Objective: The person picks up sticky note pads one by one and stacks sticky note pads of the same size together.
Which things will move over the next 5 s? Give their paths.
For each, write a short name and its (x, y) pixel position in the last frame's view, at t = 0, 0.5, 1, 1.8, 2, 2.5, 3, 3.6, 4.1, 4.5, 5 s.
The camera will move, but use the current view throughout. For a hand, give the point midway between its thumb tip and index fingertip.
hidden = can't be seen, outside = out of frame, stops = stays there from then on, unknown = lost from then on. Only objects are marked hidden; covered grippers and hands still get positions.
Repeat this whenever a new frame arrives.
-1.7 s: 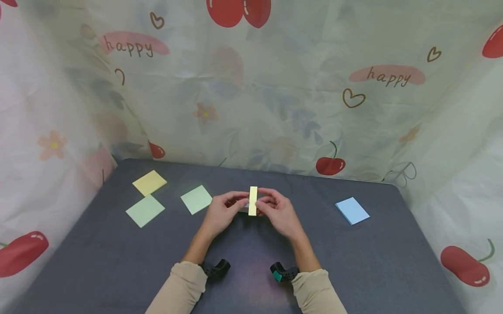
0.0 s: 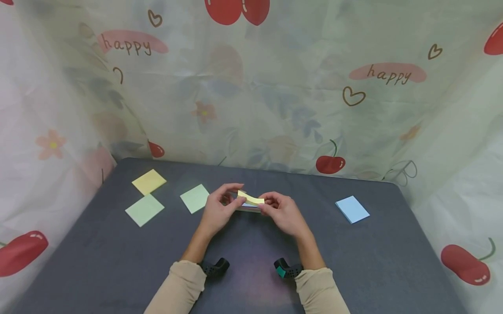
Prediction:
narrow yellow sticky note pad: (251, 199) (250, 198) (250, 196) (250, 201) (249, 201) (249, 202) (248, 202) (248, 202) (248, 202) (247, 204) (240, 208)
left hand: (244, 191) (242, 190) (244, 194) (243, 199) (243, 199) (242, 200) (240, 201) (239, 200) (239, 200) (240, 199) (225, 196)

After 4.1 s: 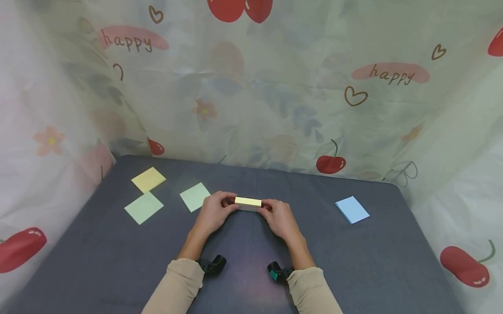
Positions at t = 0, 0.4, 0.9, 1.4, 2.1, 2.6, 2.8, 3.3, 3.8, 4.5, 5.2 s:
square green sticky note pad: (196, 196) (196, 196) (196, 196) (196, 196) (194, 197) (194, 197) (194, 197) (190, 200) (191, 199) (202, 198) (214, 197)
left hand: (239, 199) (240, 198) (225, 195) (203, 194) (188, 196) (187, 197) (188, 198) (187, 197) (187, 197) (195, 196) (208, 195)
right hand: (259, 203) (259, 200) (252, 197) (226, 192) (201, 196) (202, 194) (202, 195) (202, 193) (202, 190) (214, 188) (226, 191)

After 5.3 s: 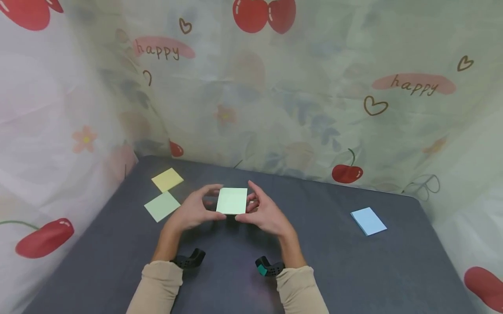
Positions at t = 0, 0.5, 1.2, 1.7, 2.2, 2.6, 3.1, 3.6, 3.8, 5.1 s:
square green sticky note pad: (232, 201) (235, 202) (233, 200) (232, 199) (232, 201) (232, 202) (227, 200) (218, 201) (213, 200) (215, 208)
left hand: (226, 199) (228, 200) (227, 199) (227, 197) (228, 198) (227, 198) (223, 198) (213, 197) (209, 197) (209, 208)
right hand: (243, 197) (244, 200) (243, 198) (242, 198) (243, 194) (243, 192) (239, 195) (228, 200) (225, 198) (225, 207)

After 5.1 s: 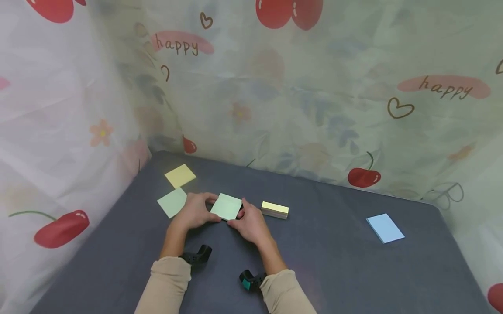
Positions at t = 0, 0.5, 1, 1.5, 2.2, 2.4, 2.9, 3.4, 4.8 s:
square green sticky note pad: (174, 202) (174, 202) (174, 202) (174, 202) (174, 202) (175, 200) (176, 201) (177, 202) (184, 197)
left hand: (220, 206) (220, 206) (220, 204) (201, 193) (180, 194) (178, 196) (177, 199) (179, 198) (184, 196)

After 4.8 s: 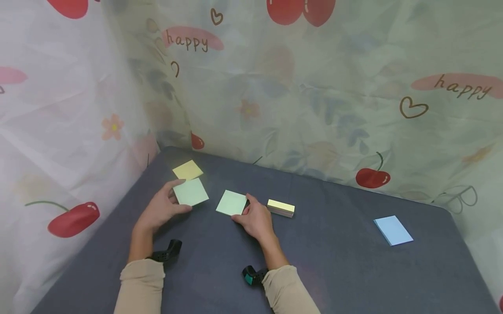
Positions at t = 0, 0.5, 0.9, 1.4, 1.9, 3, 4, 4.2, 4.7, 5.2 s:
square green sticky note pad: (191, 193) (207, 187) (218, 184) (218, 187) (222, 195) (232, 197) (234, 192) (235, 191) (232, 196) (233, 196)
left hand: (191, 192) (207, 188) (217, 183) (216, 186) (221, 193) (231, 193) (228, 191) (226, 191) (226, 190) (229, 188)
right hand: (241, 203) (241, 203) (242, 202) (241, 201) (239, 196) (242, 197) (245, 191) (246, 192) (247, 191) (241, 196)

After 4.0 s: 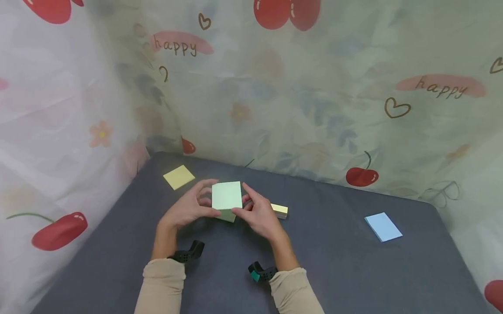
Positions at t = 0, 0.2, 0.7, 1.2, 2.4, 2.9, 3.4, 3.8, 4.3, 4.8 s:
square green sticky note pad: (227, 195) (228, 194) (225, 200) (226, 200) (227, 202) (225, 201) (223, 204) stops
left hand: (220, 195) (219, 195) (219, 193) (222, 191) (223, 199) (219, 199) (215, 204) stops
right hand: (238, 194) (239, 195) (240, 193) (234, 199) (237, 194) (233, 200) (234, 203) stops

